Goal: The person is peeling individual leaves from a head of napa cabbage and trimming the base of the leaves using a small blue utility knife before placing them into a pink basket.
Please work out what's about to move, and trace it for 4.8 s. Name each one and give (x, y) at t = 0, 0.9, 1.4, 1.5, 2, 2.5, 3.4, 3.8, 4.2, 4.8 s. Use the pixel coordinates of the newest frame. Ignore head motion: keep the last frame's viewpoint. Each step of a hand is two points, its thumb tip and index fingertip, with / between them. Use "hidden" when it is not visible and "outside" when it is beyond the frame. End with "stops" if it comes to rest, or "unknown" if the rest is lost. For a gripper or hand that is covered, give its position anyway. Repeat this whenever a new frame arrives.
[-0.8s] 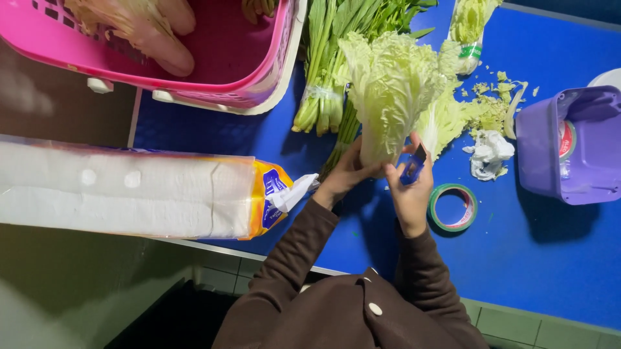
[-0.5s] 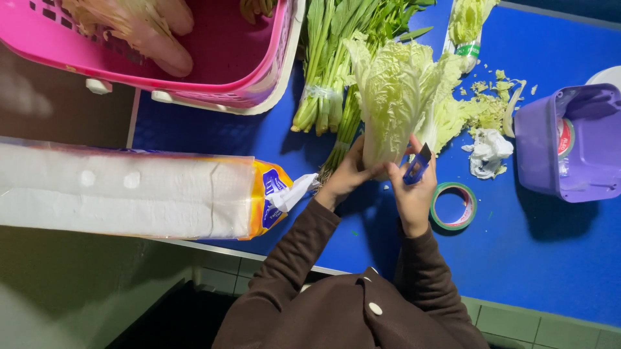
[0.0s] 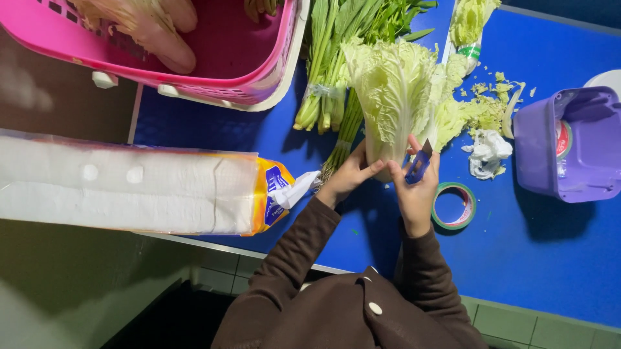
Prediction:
napa cabbage head: (392, 102) (384, 104) (388, 106) (375, 106) (383, 111) (375, 113) (374, 117) (371, 110) (385, 97) (386, 115)
blue utility knife: (419, 163) (421, 158) (429, 159) (433, 163) (431, 167) (431, 174) (393, 224) (373, 251) (397, 224) (427, 189)
ragged napa cabbage leaf: hidden hidden (424, 111) (433, 114) (424, 114) (428, 128) (393, 271) (323, 291) (428, 232) (464, 108)
left hand: (385, 161)/(382, 131) (390, 166)/(380, 137) (382, 162)/(373, 131) (380, 159)/(372, 130) (380, 157)/(373, 130) (375, 151)/(376, 132) (376, 153)/(379, 132) (379, 150)/(366, 128) (387, 162)/(365, 132) (396, 177)/(399, 146)
right hand: (390, 161)/(415, 135) (393, 161)/(408, 144) (397, 164)/(411, 160) (402, 164)/(416, 160) (409, 167)/(413, 153) (394, 176)/(402, 182) (376, 224)/(383, 223) (347, 245)/(358, 237) (393, 201)/(398, 220) (416, 178)/(427, 169)

